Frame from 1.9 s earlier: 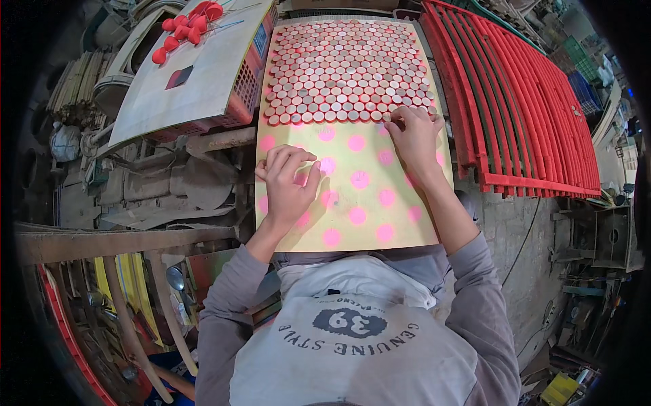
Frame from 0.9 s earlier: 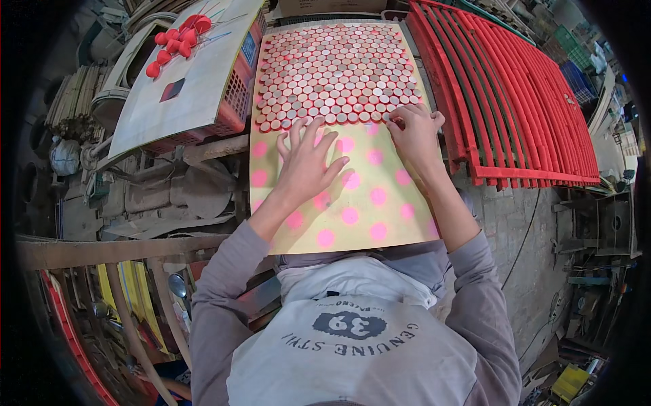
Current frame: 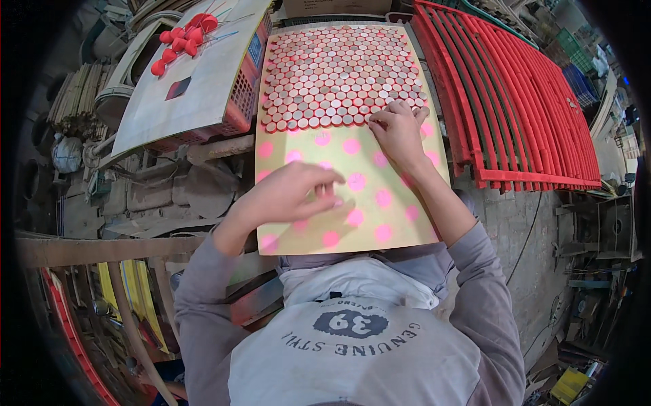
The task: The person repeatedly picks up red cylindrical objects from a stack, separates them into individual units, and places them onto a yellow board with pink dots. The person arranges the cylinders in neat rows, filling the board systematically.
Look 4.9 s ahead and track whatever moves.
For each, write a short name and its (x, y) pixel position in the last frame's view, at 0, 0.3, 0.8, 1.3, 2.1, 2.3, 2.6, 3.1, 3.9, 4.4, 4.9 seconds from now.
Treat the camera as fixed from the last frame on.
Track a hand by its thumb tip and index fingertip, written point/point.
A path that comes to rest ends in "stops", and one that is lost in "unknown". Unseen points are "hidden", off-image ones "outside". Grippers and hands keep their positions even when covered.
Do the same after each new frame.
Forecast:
left hand: (335, 203)/(338, 183) (355, 147)/(353, 128) (375, 129)/(360, 92) (383, 131)/(355, 87) (399, 132)/(373, 85) (401, 131)/(377, 85) (400, 131)/(379, 85) (401, 131)/(380, 86) (389, 130)/(369, 84) (394, 128)/(375, 81) (392, 124)/(368, 80)
right hand: (372, 126)/(373, 122) (389, 128)/(395, 119) (389, 126)/(394, 122) (404, 135)/(409, 121) (411, 135)/(420, 125) (412, 131)/(418, 122) (415, 126)/(419, 117) (413, 126)/(418, 119) (409, 130)/(416, 124) (414, 150)/(419, 145) (412, 165)/(417, 159)

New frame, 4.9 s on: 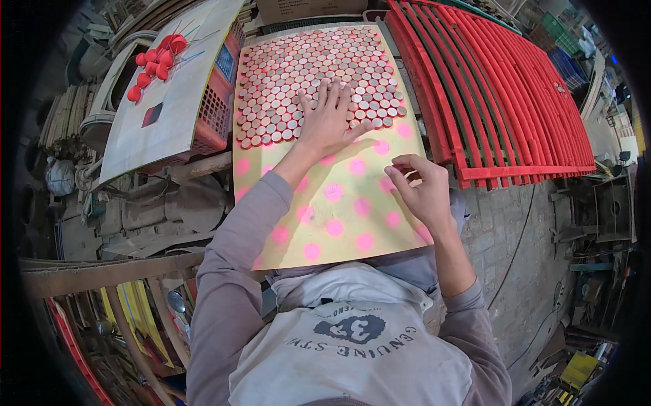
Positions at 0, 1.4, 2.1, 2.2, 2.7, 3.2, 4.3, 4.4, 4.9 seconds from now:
stack of red discs: hidden hidden hidden hidden (519, 128) (519, 111) (329, 215) (336, 217) (351, 235)
left hand: (370, 127)/(343, 84) (312, 110)/(287, 81) (311, 110)/(284, 81) (312, 109)/(284, 81) (313, 110)/(286, 81) (312, 104)/(286, 80) (354, 219)/(345, 191) (360, 221)/(350, 192) (369, 240)/(367, 216)
right hand: (390, 170)/(396, 163) (529, 146)/(536, 140) (515, 139)/(521, 143) (516, 139)/(521, 143) (523, 137)/(525, 139) (525, 127)/(526, 124) (383, 201)/(385, 188) (382, 203)/(382, 188) (381, 237)/(384, 220)

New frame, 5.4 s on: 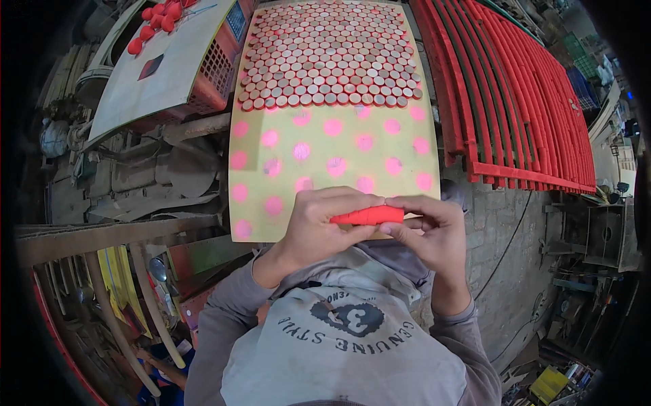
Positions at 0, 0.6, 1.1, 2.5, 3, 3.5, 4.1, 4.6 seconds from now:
stack of red discs: (361, 216) (365, 216) (354, 220) (317, 221) (309, 220) (293, 203) (253, 214) (240, 198)
short stack of red discs: hidden hidden (390, 223) (425, 108) (427, 98) (344, 143) (262, 115) (281, 120)
left hand: (373, 225)/(377, 200) (371, 230)/(371, 201) (359, 231)/(360, 211) (332, 227)/(339, 211) (322, 224)/(331, 208) (304, 203)/(312, 184) (263, 212)/(267, 195) (250, 198)/(253, 180)
right hand: (385, 226)/(387, 204) (380, 227)/(381, 201) (369, 233)/(369, 210) (416, 112)/(428, 106) (418, 104)/(426, 94) (343, 153)/(342, 144) (259, 122)/(260, 118) (279, 130)/(283, 126)

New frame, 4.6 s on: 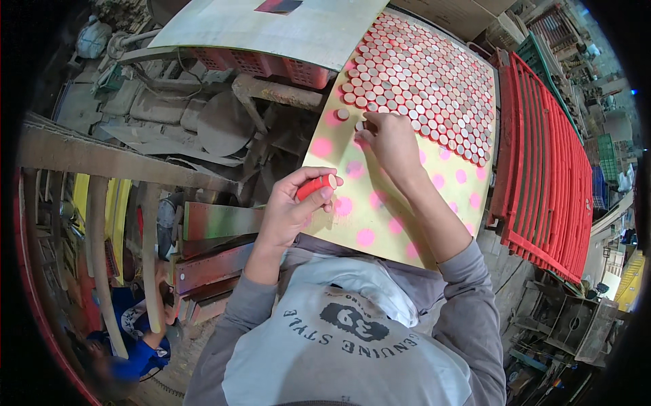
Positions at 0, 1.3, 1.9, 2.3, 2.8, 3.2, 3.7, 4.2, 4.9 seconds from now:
stack of red discs: (315, 187) (332, 202) (372, 207) (403, 215) (425, 217) (439, 162) hidden hidden hidden
short stack of red discs: (370, 126) (408, 144) hidden hidden hidden hidden hidden hidden hidden
red disc with pale top: hidden hidden hidden hidden (398, 211) (403, 189) (413, 195) (385, 180) (396, 157)
left hand: (330, 192)/(333, 173) (354, 199)/(361, 198) (378, 217)/(371, 194) (397, 223)/(401, 201) (401, 223)/(406, 202) (402, 202)/(409, 184) (413, 197)/(423, 175) (379, 179)/(378, 152) (348, 130)/(336, 98)
right hand: (365, 135)/(369, 132) (404, 152)/(406, 139) (391, 224)/(390, 196) (404, 231)/(409, 208) (424, 224)/(425, 203) (433, 171)/(444, 171) (448, 197)/(455, 180) (388, 191)/(390, 185) (399, 166)/(399, 160)

